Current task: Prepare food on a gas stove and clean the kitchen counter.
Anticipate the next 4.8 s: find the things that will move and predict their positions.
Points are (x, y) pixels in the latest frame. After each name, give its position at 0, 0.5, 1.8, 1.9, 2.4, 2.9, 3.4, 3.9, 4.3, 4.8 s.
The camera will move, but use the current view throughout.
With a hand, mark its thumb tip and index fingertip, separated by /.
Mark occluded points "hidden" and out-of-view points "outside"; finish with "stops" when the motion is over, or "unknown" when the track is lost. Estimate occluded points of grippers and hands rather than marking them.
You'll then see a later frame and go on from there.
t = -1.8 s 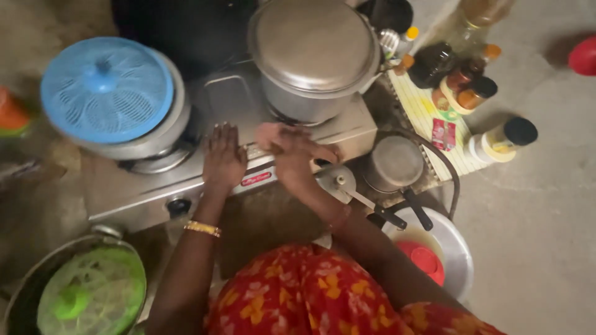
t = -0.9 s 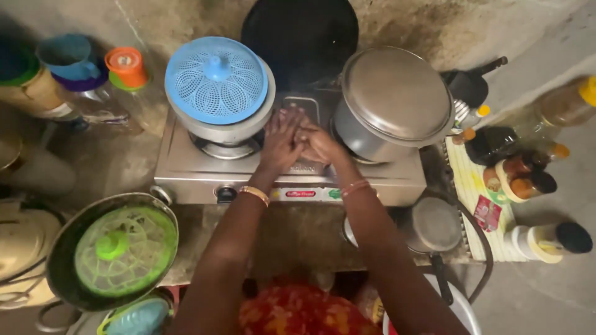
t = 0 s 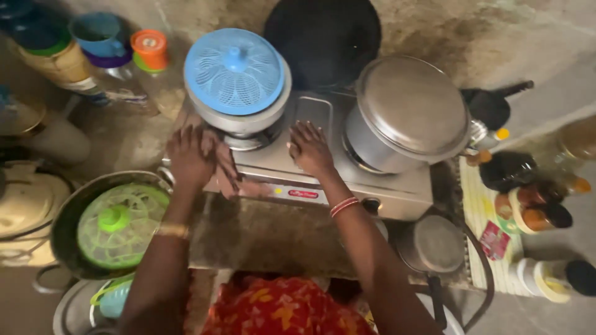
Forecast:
pinkish-brown cleaning cloth: (220, 166) (251, 177) (190, 143) (191, 148) (194, 148) (273, 165) (304, 133) (274, 174) (280, 162) (231, 164)
left hand: (215, 147)/(202, 126) (249, 180)/(246, 159) (196, 96)/(197, 90) (193, 102)/(195, 96) (202, 161)/(179, 142) (251, 179)/(234, 149) (201, 145)/(191, 131) (200, 145)/(193, 128) (201, 150)/(195, 130) (206, 154)/(200, 132)
right hand: (290, 144)/(292, 128) (279, 149)/(277, 137) (249, 155)/(242, 152) (253, 154)/(244, 151) (254, 156)/(245, 154) (277, 157)/(273, 144) (268, 120)/(278, 100) (235, 181)/(235, 159) (266, 169)/(269, 155) (213, 179)/(213, 157)

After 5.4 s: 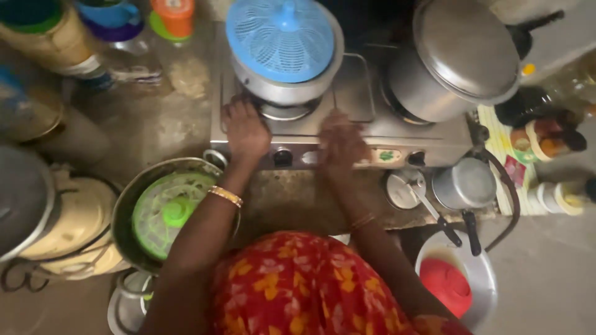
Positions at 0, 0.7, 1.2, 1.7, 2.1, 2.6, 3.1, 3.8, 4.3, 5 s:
pinkish-brown cleaning cloth: (341, 135) (249, 134) (310, 137) (315, 148) (238, 129) (225, 107) (217, 82) (233, 120) (215, 153) (278, 145)
left hand: (259, 119)/(246, 99) (235, 105)/(229, 83) (228, 100)/(224, 85) (238, 91)/(242, 82) (246, 133)/(223, 105) (235, 113)/(233, 101) (227, 93)/(226, 72) (232, 116)/(233, 110) (173, 238)/(180, 217) (122, 247)/(111, 229)
right hand: (318, 146)/(321, 131) (244, 151)/(233, 130) (309, 156)/(304, 143) (295, 149)/(296, 134) (234, 145)/(224, 122) (254, 140)/(246, 124) (256, 146)/(250, 139) (257, 130)/(251, 120) (222, 158)/(201, 147) (274, 155)/(264, 138)

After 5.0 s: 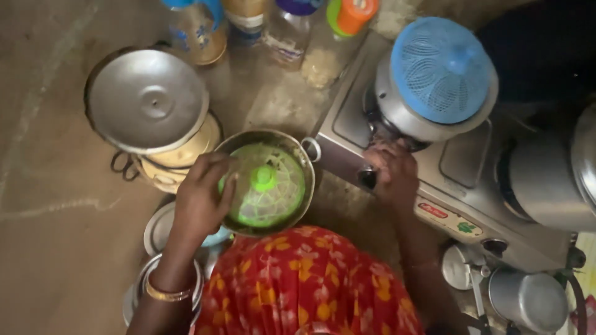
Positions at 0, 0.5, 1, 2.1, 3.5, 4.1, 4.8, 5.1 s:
pinkish-brown cleaning cloth: (385, 158) (353, 139) (413, 170) (415, 211) (335, 220) (325, 185) (300, 236) (334, 222)
left hand: (236, 178)/(237, 160) (304, 168)/(314, 158) (308, 182)/(315, 171) (335, 241)/(350, 234) (313, 245)/(305, 215) (298, 252)/(286, 222) (283, 258)/(273, 234) (303, 239)/(304, 214)
right hand: (376, 165)/(375, 146) (351, 148)/(346, 139) (409, 175)/(410, 163) (403, 217)/(408, 210) (327, 220)/(322, 216) (311, 194)/(311, 186) (308, 251)/(291, 251) (330, 234)/(323, 221)

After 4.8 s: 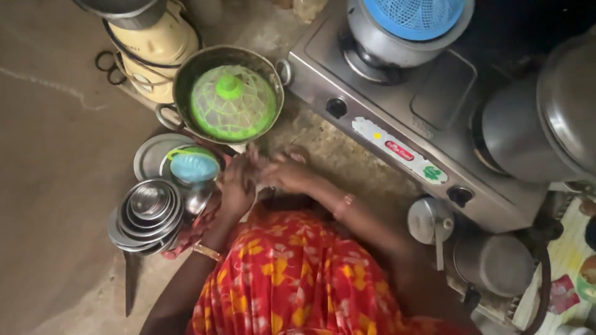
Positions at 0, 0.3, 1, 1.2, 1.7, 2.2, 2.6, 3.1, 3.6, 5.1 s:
pinkish-brown cleaning cloth: (272, 166) (306, 155) (357, 189) (371, 229) (354, 201) (376, 150) (405, 177) (384, 171) (377, 168) (421, 235)
left hand: (252, 185)/(245, 159) (276, 171)/(278, 145) (285, 165)/(290, 141) (288, 165)/(292, 141) (302, 144)/(292, 128) (307, 143)/(296, 125) (303, 141)/(293, 124) (305, 142)/(292, 128) (306, 142)/(298, 125) (309, 139)/(301, 120)
right hand: (277, 180)/(261, 178) (301, 166)/(295, 153) (349, 200)/(345, 190) (368, 231)/(362, 219) (356, 213)/(349, 201) (368, 146)/(368, 135) (387, 175)/(389, 163) (363, 174)/(369, 162) (365, 183)/(377, 166) (420, 234)/(429, 232)

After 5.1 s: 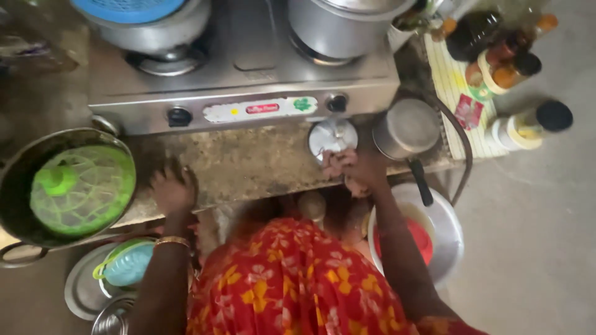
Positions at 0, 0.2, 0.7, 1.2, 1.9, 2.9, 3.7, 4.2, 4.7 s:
pinkish-brown cleaning cloth: (341, 167) (291, 179) (311, 144) (325, 145) (338, 129) (295, 146) (337, 157) (412, 142) (418, 130)
small pressure cooker lid with black handle: (332, 140) (271, 153) (204, 149) stops
small aluminium pressure cooker pot with black handle: (409, 128) (409, 128) (409, 128) (409, 128) (409, 128) (409, 128) (356, 152) (365, 140) (365, 140)
left hand: (187, 168)/(167, 158) (181, 168)/(162, 159) (187, 174)/(171, 165) (186, 170)/(170, 162) (215, 172)/(208, 164) (297, 143)/(300, 136) (331, 142)/(337, 139) (386, 156)/(393, 141) (345, 171)/(340, 136)
right hand: (338, 168)/(345, 160) (285, 179)/(285, 171) (301, 148)/(299, 141) (326, 161)/(327, 149) (333, 142)/(331, 128) (336, 152)/(337, 137) (368, 158)/(384, 140) (396, 153)/(401, 138) (414, 114)/(424, 117)

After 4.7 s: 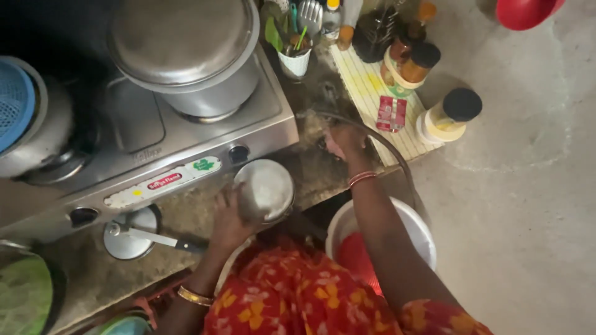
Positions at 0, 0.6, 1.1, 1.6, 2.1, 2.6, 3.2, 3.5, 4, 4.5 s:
pinkish-brown cleaning cloth: (337, 141) (340, 181) (358, 173) (341, 153) (332, 159) (326, 157) (333, 157) (338, 164) (351, 143) (339, 146)
small dark metal tongs: (327, 96) (328, 145) (334, 155) (326, 153) (323, 147) (326, 140) (330, 143) (331, 145) (334, 148) (312, 121)
left hand: (261, 212)/(242, 182) (278, 201)/(273, 170) (320, 150)/(324, 139) (314, 144)/(321, 136) (319, 142)/(316, 144) (319, 138)/(318, 139) (319, 145)/(317, 144) (322, 141)/(320, 141) (328, 153)/(336, 126) (318, 126)/(316, 111)
right hand: (327, 128)/(340, 126) (339, 160)/(347, 162) (359, 149)/(360, 146) (339, 140)/(347, 132) (327, 160)/(340, 142) (313, 166)/(338, 147) (326, 146)/(330, 138) (316, 146)/(309, 130) (342, 156)/(345, 139) (339, 135)/(348, 117)

